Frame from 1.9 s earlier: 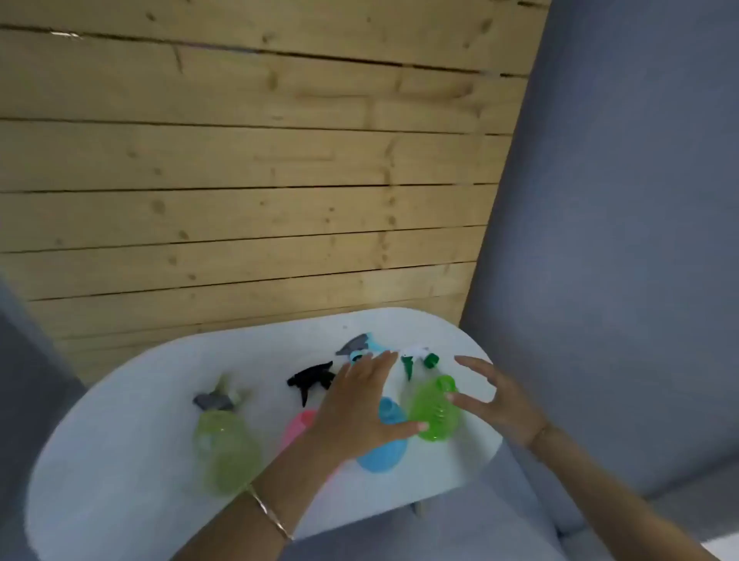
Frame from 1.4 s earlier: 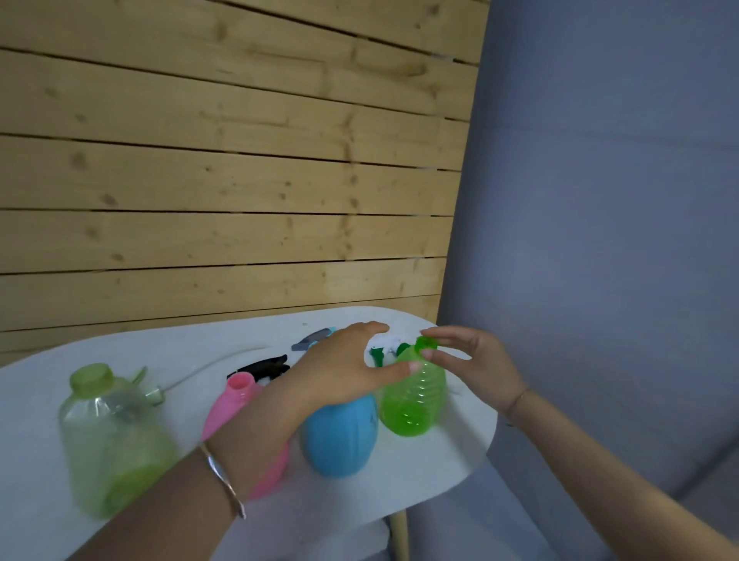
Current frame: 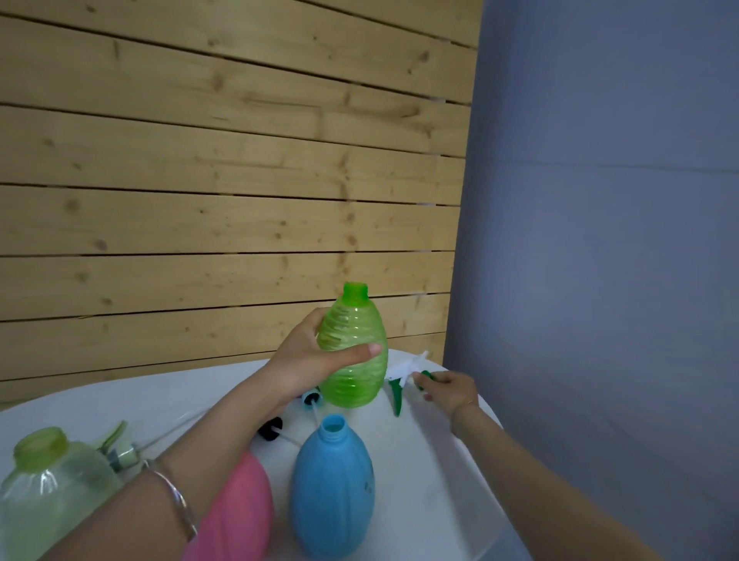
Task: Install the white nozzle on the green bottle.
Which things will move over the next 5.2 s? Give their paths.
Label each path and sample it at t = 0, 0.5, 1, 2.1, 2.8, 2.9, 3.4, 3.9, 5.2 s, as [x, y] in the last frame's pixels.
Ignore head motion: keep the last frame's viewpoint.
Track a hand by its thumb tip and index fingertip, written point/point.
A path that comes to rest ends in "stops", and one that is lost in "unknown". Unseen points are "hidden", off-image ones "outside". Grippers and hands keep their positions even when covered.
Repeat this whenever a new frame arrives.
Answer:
green ribbed bottle: [352, 348] [419, 384] [414, 550] outside outside outside outside outside outside
white nozzle with green trigger: [405, 374] [624, 106] [601, 64] [412, 420] [357, 445] [345, 447] [355, 450] [353, 450] [386, 517]
left hand: [377, 347]/[355, 311] [478, 403]/[438, 340] outside/[456, 540] outside outside/[313, 542] outside/[294, 539] outside/[282, 557] outside outside
right hand: [412, 376]/[416, 388] [638, 142]/[609, 137] [650, 151]/[617, 110] outside/[360, 535] outside/[339, 542] outside/[323, 549] outside/[303, 510] outside/[464, 479] outside

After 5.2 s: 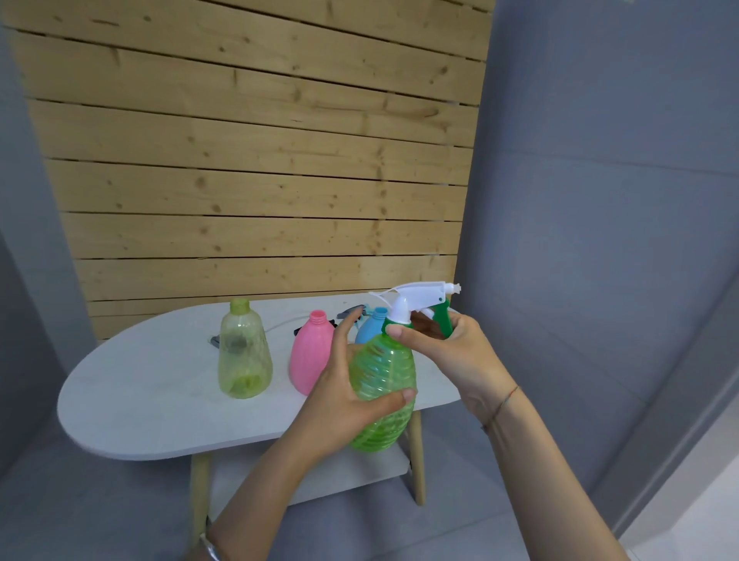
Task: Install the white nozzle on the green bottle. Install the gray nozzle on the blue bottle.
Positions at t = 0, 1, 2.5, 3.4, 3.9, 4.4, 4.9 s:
green ribbed bottle: [382, 391] [377, 393] [390, 350] [441, 321] [449, 341] [434, 346] [434, 342]
white nozzle with green trigger: [418, 298] [413, 295] [475, 286] [491, 225] [461, 288] [437, 297] [438, 294]
blue bottle: [372, 326] [372, 326] [372, 326] [372, 326] [372, 326] [394, 333] [395, 334]
left hand: [412, 395]/[373, 309] [408, 393]/[384, 339] [393, 346]/[382, 333] [402, 301]/[462, 351] [411, 338]/[376, 291] [399, 348]/[376, 303] [404, 356]/[380, 315]
right hand: [387, 327]/[390, 319] [390, 326]/[378, 320] [436, 305]/[430, 292] [449, 344]/[428, 290] [425, 341]/[453, 322] [419, 352]/[438, 321] [414, 345]/[442, 323]

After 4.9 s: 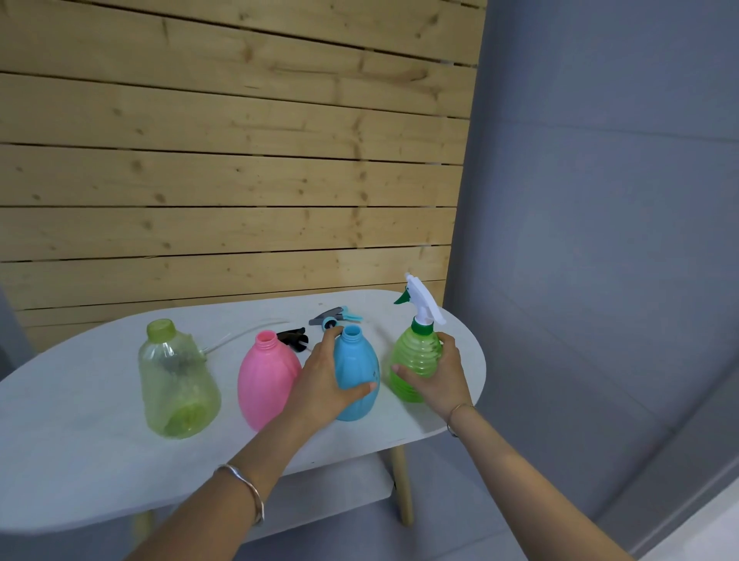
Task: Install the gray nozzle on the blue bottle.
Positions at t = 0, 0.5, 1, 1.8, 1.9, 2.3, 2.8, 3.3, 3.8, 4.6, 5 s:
blue bottle: [353, 374] [353, 358] [206, 235] [225, 256] [216, 238] [200, 296] [166, 479] outside outside outside outside
gray nozzle with blue trigger: [331, 317] [331, 317] [331, 317] [325, 290] [325, 247] [384, 96] [363, 113] [338, 327] [322, 331] [366, 372] [329, 364]
left hand: [376, 385]/[349, 331] [379, 365]/[350, 305] [266, 256]/[227, 186] [271, 276]/[240, 236] [271, 259]/[238, 217] [302, 317]/[271, 250] [346, 402]/[309, 305] [335, 492]/[317, 408] [321, 484]/[298, 396] [340, 519]/[325, 411] [337, 494]/[314, 400]
right hand: [391, 366]/[426, 336] [412, 333]/[454, 308] [324, 240]/[339, 253] [320, 300]/[328, 305] [322, 262]/[329, 265] [380, 133]/[362, 123] [340, 172]/[333, 156] [311, 394]/[320, 358] [327, 384]/[370, 358] [318, 418]/[324, 378] [292, 437]/[293, 389]

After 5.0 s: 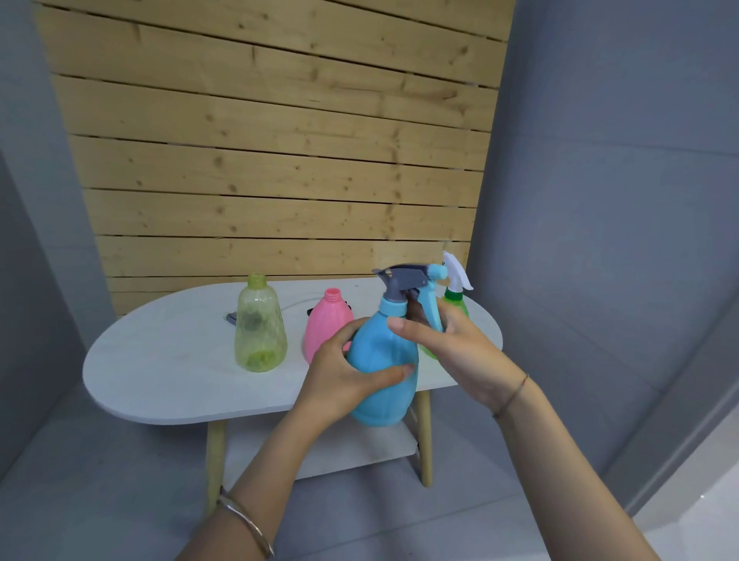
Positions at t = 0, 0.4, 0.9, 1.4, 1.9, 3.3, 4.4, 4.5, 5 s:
blue bottle: [383, 367] [389, 374] [398, 388] [403, 346] [405, 347] [403, 347] [396, 343] stops
gray nozzle with blue trigger: [409, 281] [405, 279] [409, 284] [453, 250] [458, 252] [450, 250] [474, 272] [477, 277] [476, 281]
left hand: [411, 370]/[386, 319] [409, 373]/[400, 332] [415, 376]/[411, 347] [395, 336]/[406, 331] [386, 327]/[407, 332] [386, 322]/[402, 334] [391, 342]/[380, 322] [389, 344]/[380, 322] [355, 319]/[390, 332]
right hand: [386, 324]/[382, 300] [434, 309]/[401, 291] [404, 315]/[395, 304] [434, 277]/[422, 275] [435, 279]/[425, 278] [437, 282]/[434, 285] [448, 283]/[445, 280] [450, 293]/[442, 283] [431, 291]/[434, 285]

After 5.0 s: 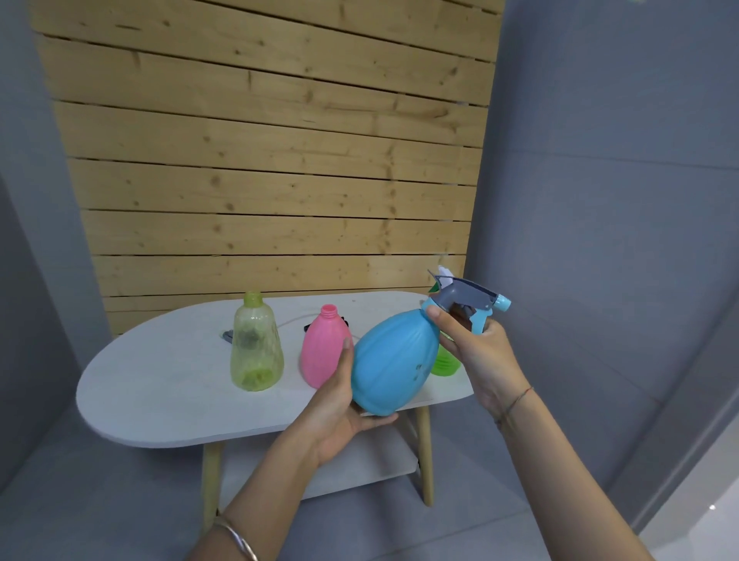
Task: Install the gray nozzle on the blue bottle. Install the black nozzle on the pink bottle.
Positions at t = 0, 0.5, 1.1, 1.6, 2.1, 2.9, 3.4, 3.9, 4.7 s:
green ribbed bottle: [446, 360] [446, 360] [446, 360] [446, 360] [446, 360] [446, 360] [446, 360] [448, 339] [439, 333]
blue bottle: [395, 361] [391, 349] [389, 351] [389, 357] [392, 355] [401, 329] [398, 344] stops
gray nozzle with blue trigger: [470, 297] [481, 303] [475, 297] [471, 292] [475, 292] [416, 257] [399, 286] [401, 286] [398, 280]
left hand: [351, 336]/[386, 349] [369, 340]/[380, 338] [356, 331]/[387, 344] [362, 339]/[386, 350] [379, 348]/[380, 340] [423, 347]/[383, 312] [418, 354]/[383, 324] [420, 356]/[386, 321] [322, 321]/[291, 294]
right hand: [425, 307]/[429, 301] [441, 305]/[442, 295] [434, 302]/[432, 295] [428, 303]/[432, 279] [438, 306]/[427, 298] [467, 289]/[484, 272] [437, 349]/[458, 313] [430, 347]/[441, 318] [364, 291]/[367, 275]

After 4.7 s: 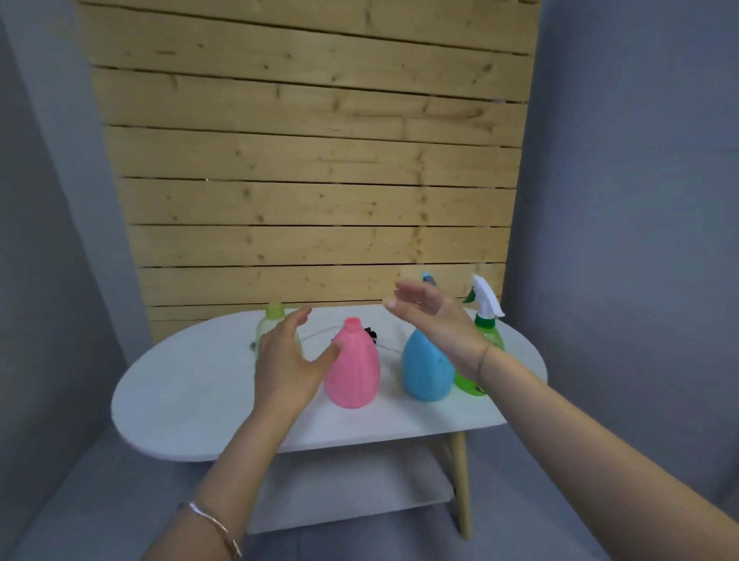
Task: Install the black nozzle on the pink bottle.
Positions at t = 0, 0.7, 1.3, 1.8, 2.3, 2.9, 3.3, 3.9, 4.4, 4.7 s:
pink bottle: [351, 364] [338, 364] [282, 330] [272, 334] [304, 343] [377, 390] [383, 381] [385, 389] [382, 393] [360, 382]
black nozzle: [369, 334] [369, 334] [369, 334] [342, 321] [364, 225] [446, 141] [387, 259] [406, 287] [423, 300] [390, 291]
left hand: [343, 336]/[311, 306] [339, 364]/[311, 325] [282, 322]/[265, 295] [273, 323]/[255, 297] [302, 341]/[287, 300] [392, 408]/[367, 350] [392, 389]/[377, 338] [404, 400]/[378, 339] [399, 409]/[376, 341] [373, 393]/[351, 332]
right hand: [386, 304]/[391, 286] [327, 313]/[326, 306] [354, 308]/[367, 308] [352, 325]/[354, 323] [371, 241]/[381, 239] [431, 184]/[436, 177] [383, 291]/[390, 280] [405, 324]/[406, 309] [390, 331]/[423, 289] [435, 287]/[397, 292]

